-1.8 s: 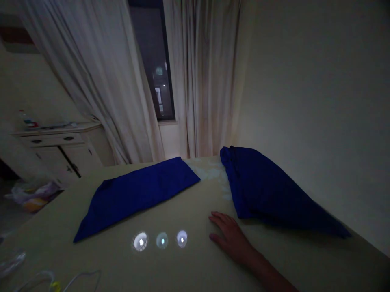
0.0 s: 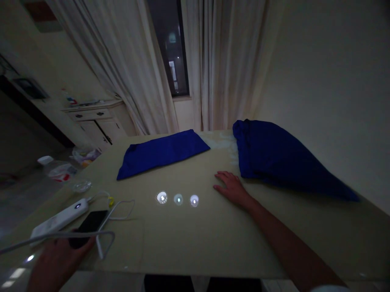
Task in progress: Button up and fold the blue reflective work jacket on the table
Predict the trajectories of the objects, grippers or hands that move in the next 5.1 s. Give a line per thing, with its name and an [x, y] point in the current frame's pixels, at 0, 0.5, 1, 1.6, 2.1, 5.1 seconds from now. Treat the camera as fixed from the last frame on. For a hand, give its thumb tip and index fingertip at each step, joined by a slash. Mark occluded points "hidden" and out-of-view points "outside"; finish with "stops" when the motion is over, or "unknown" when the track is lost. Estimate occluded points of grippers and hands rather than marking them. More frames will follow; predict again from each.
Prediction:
blue work jacket with reflective stripes: [161, 152] [161, 152] [163, 157] [193, 202] [196, 225] [200, 197]
right hand: [215, 185]/[214, 176] [198, 168]/[198, 161] [202, 167]/[196, 168] [240, 177]/[242, 168] [272, 187]/[270, 183] unknown

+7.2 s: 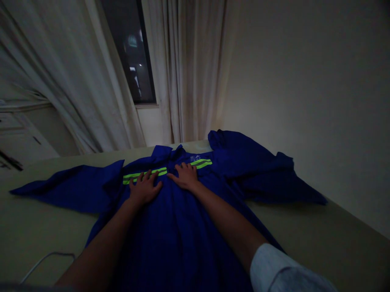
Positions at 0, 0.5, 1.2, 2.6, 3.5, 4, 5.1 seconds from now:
blue work jacket with reflective stripes: [177, 219] [174, 216] [174, 218] [174, 219] [173, 219] [174, 221] [172, 235]
right hand: [167, 172]/[174, 168] [169, 162]/[169, 164] [167, 165]/[166, 167] [169, 164]/[170, 164] [169, 163]/[170, 164] [169, 163]/[169, 164] [169, 215]/[172, 210]

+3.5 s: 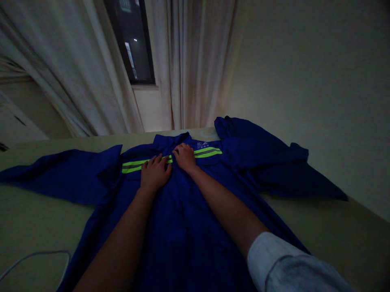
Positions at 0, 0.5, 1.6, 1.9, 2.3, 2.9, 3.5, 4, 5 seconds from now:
blue work jacket with reflective stripes: [179, 209] [179, 211] [179, 227] [192, 248] outside outside [195, 221] [174, 201] [197, 225]
left hand: [170, 164]/[168, 157] [170, 164]/[168, 157] [170, 163]/[168, 156] [169, 162]/[167, 157] [209, 247]/[209, 235] outside [202, 242]/[201, 209] [205, 248]/[203, 208] [202, 239]/[199, 208]
right hand: [173, 151]/[174, 151] [173, 151]/[173, 151] [176, 207]/[179, 202] outside outside unknown

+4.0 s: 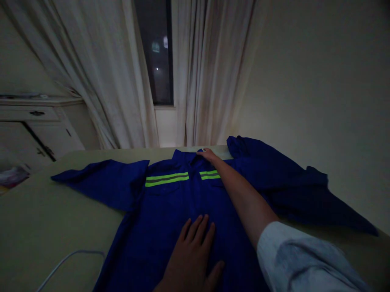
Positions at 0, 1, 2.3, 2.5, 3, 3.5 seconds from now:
blue work jacket with reflective stripes: [189, 215] [210, 242] [204, 237] [195, 241] [188, 237] [192, 235]
left hand: [220, 265]/[218, 224] [218, 255]/[214, 224] [171, 175]/[168, 172] unknown
right hand: [195, 152]/[199, 152] [289, 179]/[311, 178] [248, 193]/[237, 177] [244, 196]/[231, 179] [243, 199]/[229, 181] [236, 200]/[232, 177]

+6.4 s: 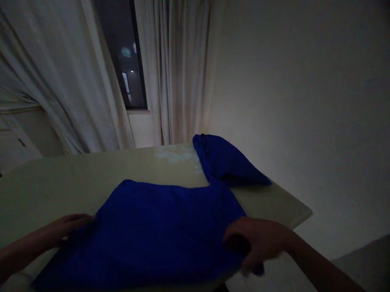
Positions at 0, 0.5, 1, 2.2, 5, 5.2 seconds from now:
blue work jacket with reflective stripes: [161, 231] [171, 236] [239, 202] [222, 151] [205, 174] [161, 172]
pile of folded blue clothes: [227, 162] [227, 162] [227, 162] [227, 162] [200, 202] [175, 207]
right hand: [234, 248]/[224, 236] [233, 213]/[229, 210] [274, 154]/[279, 148] [253, 169]/[243, 156] [216, 176]/[216, 175] [177, 184]/[178, 180]

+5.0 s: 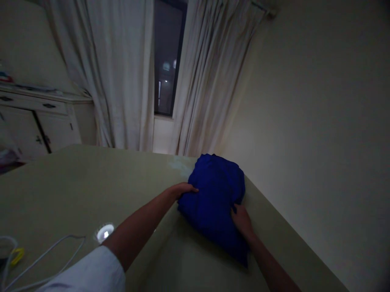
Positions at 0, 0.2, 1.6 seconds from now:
blue work jacket with reflective stripes: [216, 199] [173, 186] [103, 163]
pile of folded blue clothes: [204, 230] [178, 228] [156, 168]
right hand: [228, 205]/[227, 203] [186, 203]/[187, 198] [176, 205]/[175, 200]

